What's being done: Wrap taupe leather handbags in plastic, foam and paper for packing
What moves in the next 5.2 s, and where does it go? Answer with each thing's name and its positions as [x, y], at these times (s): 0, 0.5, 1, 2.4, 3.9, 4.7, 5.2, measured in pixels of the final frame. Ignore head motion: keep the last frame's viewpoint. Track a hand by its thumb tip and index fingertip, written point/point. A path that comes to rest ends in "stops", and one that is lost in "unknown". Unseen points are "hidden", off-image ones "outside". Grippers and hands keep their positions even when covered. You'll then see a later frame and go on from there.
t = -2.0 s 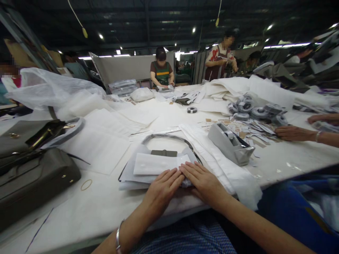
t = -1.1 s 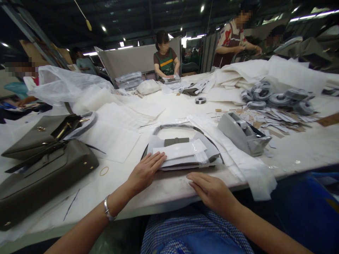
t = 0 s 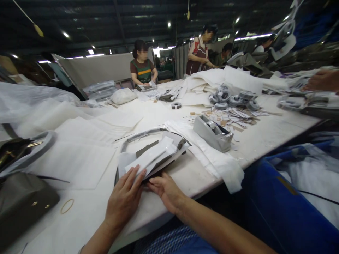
taupe handbag wrapped in foam and paper: [152, 159] [149, 154] [148, 157] [139, 140] [157, 166] stops
long white foam strip: hidden hidden [212, 160] [165, 203] [137, 220] stops
left hand: [139, 184]/[144, 170] [136, 180]/[136, 167] [137, 181]/[139, 168] [125, 170]/[118, 157] [151, 190]/[159, 178] [152, 188]/[160, 177] [153, 190]/[153, 181]
right hand: [151, 181]/[152, 171] [182, 171]/[175, 163] [208, 151]/[204, 151] [143, 194]/[142, 174] [134, 149]/[136, 148] [129, 165]/[127, 167] [154, 179]/[147, 184]

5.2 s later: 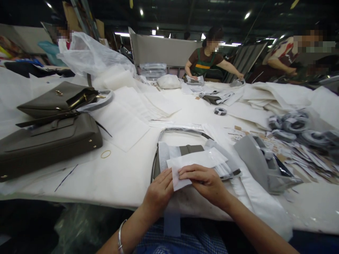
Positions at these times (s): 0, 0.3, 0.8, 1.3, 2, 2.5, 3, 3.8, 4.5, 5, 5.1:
long white foam strip: [173, 212] [172, 210] [170, 205] [171, 199] [178, 207] [185, 234] [185, 234] [183, 218] [178, 214] [183, 235] [186, 247]
left hand: [178, 185]/[182, 177] [171, 180]/[178, 171] [173, 185]/[183, 175] [174, 184]/[183, 175] [170, 184]/[184, 175] [172, 185]/[185, 177] [174, 186]/[185, 177] [175, 197]/[185, 176] [174, 185]/[184, 177] stops
right hand: [187, 178]/[179, 179] [187, 186]/[177, 187] [179, 149]/[177, 149] [171, 151]/[169, 154] [180, 216]/[170, 209] [193, 250]/[176, 241] outside/[185, 250] [186, 194]/[179, 192] [193, 221]/[179, 210] [191, 238]/[176, 231] [194, 235]/[179, 231]

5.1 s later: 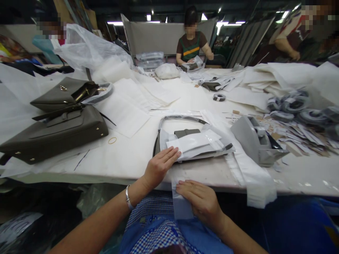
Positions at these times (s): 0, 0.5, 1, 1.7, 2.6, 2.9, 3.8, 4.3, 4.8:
taupe handbag wrapped in foam and paper: [192, 144] [186, 141] [184, 143] [187, 142] [187, 144] [188, 144] [189, 141] [185, 142] [185, 142]
long white foam strip: [181, 196] [180, 151] [177, 150] stops
piece of clear tape: hidden hidden hidden hidden [293, 138] [292, 163] [214, 146] [173, 144] hidden
right hand: [189, 193]/[177, 191] [186, 146]/[176, 145] [174, 143]/[177, 142] [250, 127]/[249, 126] [301, 134]/[294, 141] [299, 162]/[293, 167] [219, 149]/[218, 151] [175, 142]/[176, 142] [172, 144]/[174, 142]

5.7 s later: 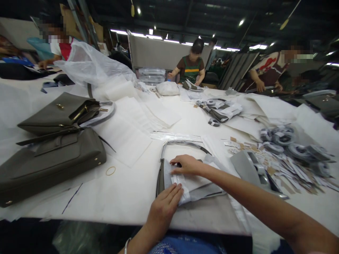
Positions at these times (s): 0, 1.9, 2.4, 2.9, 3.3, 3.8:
taupe handbag wrapped in foam and paper: [192, 183] hidden hidden [223, 162] [231, 197] [230, 207]
coiled strap in plastic wrap: hidden [306, 148] [276, 145] [299, 134] [263, 160] [298, 175]
right hand: [172, 169]/[171, 162] [263, 148]/[260, 141] [269, 144]/[273, 144] [296, 138]/[283, 140] [235, 160]/[222, 155] [232, 164]/[223, 149]

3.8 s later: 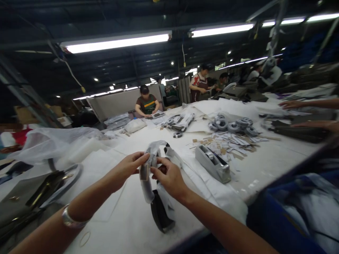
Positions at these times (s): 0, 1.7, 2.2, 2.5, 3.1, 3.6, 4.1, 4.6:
taupe handbag wrapped in foam and paper: [162, 198] [153, 188] [146, 204] [145, 205] [141, 207] [139, 207] [140, 211] [143, 213]
coiled strap in plastic wrap: [154, 159] [145, 160] [142, 168] [139, 165] [135, 163] [135, 165] [136, 161] [142, 164]
white paper band with brown end: hidden [194, 159] [155, 168] [154, 171] [137, 161] [153, 166] [148, 166] [147, 168]
left hand: [151, 154]/[153, 157] [142, 163]/[141, 175] [145, 165]/[147, 175] [144, 167]/[148, 172] [141, 165]/[130, 152] [144, 168]/[145, 163] [145, 170]/[146, 162] [142, 170]/[145, 164]
right hand: [150, 168]/[149, 160] [198, 161]/[195, 162] [150, 170]/[147, 173] [149, 163]/[146, 170] [142, 162]/[143, 169] [152, 169]/[147, 164] [147, 168]/[146, 168] [146, 170]/[146, 171]

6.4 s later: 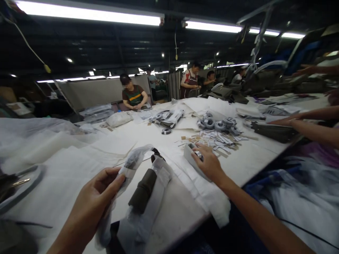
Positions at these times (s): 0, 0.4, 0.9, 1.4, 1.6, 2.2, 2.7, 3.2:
taupe handbag wrapped in foam and paper: [139, 205] [137, 205] [136, 203] [130, 211] [128, 217] [125, 220] [132, 214] [123, 225]
coiled strap in plastic wrap: [131, 162] [132, 160] [135, 160] [134, 164] [134, 164] [130, 167] [131, 166] [132, 170]
white paper band with brown end: [127, 172] [127, 171] [130, 170] [137, 169] [136, 169] [137, 171] [139, 172] [136, 173]
piece of clear tape: hidden hidden [215, 173] [171, 174] [138, 178] [139, 174] [142, 174] hidden
left hand: [128, 174]/[124, 171] [127, 172]/[125, 169] [129, 171]/[126, 169] [134, 174]/[133, 170] [135, 177]/[132, 171] [133, 180]/[132, 173] [135, 181]/[133, 174] [134, 181]/[133, 175]
right hand: [192, 155]/[191, 153] [204, 156]/[204, 161] [216, 170]/[216, 172] [179, 179]/[178, 181] [139, 179]/[141, 184] [138, 174]/[144, 183] [142, 177]/[144, 183] [136, 179]/[137, 176]

